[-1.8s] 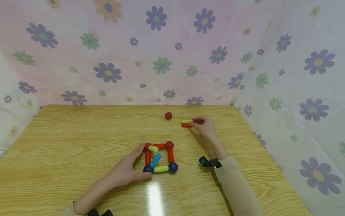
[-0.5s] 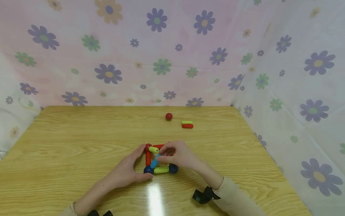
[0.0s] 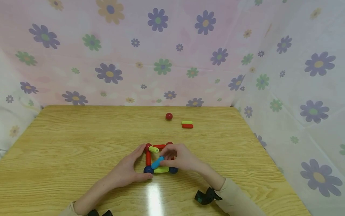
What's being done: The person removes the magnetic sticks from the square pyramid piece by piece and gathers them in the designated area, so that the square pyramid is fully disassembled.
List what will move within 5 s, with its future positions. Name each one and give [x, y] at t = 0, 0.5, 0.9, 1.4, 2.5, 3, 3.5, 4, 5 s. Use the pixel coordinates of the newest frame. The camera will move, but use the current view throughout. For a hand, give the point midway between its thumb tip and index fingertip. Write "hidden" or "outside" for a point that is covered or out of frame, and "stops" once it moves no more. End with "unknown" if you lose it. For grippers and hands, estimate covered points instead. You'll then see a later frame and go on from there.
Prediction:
blue magnetic stick: [157, 163] [158, 163] [158, 163] [158, 164] [167, 152] [177, 140] [188, 125] [191, 122] [191, 129]
right hand: [162, 162] [156, 168] [156, 169] [156, 170] [163, 157] [174, 143] [185, 125] [190, 121] [193, 128]

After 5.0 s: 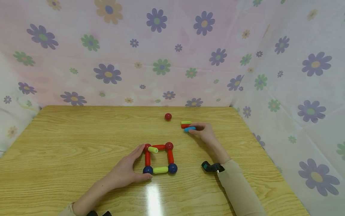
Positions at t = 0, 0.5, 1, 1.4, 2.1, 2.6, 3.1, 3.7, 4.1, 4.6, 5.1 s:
right hand: [192, 128] [193, 130] [192, 130] [193, 130] [194, 130] [194, 130] [196, 128] [196, 126] [186, 125] [163, 132] [153, 146]

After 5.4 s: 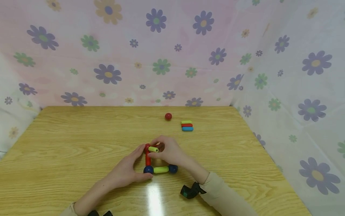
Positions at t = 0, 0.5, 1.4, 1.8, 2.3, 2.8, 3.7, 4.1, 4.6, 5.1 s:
yellow-green magnetic stick: [154, 149] [154, 149] [155, 147] [156, 147] [157, 144] [177, 127] [190, 125] [190, 129] [189, 132] [189, 133]
right hand: [152, 151] [152, 151] [153, 149] [154, 149] [155, 146] [176, 127] [192, 125] [194, 128] [194, 131] [194, 132]

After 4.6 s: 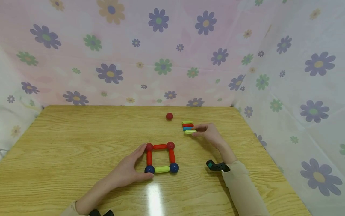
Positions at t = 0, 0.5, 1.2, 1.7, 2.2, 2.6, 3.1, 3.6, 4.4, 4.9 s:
right hand: [195, 132] [195, 133] [194, 134] [195, 131] [181, 137] [175, 146] [171, 147] [168, 149] [168, 147] [171, 147]

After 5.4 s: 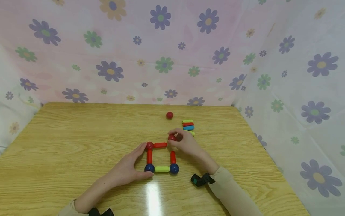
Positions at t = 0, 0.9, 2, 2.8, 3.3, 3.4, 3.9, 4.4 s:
red magnetic ball: [172, 138] [160, 121] [158, 121] [152, 121] stops
right hand: [171, 139] [162, 120] [161, 120] [172, 127] [178, 149] [179, 151] [175, 158] [174, 159]

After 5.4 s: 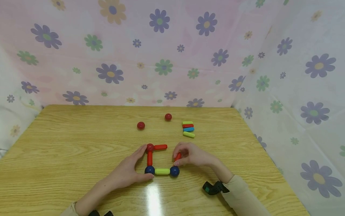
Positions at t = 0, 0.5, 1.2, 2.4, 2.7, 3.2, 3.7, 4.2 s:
red magnetic stick: [178, 158] [181, 159] [183, 160] [190, 142] [190, 140] [190, 141] [190, 141] hidden
right hand: [177, 163] [180, 165] [180, 167] [190, 142] [190, 142] [190, 142] [188, 140] [175, 156]

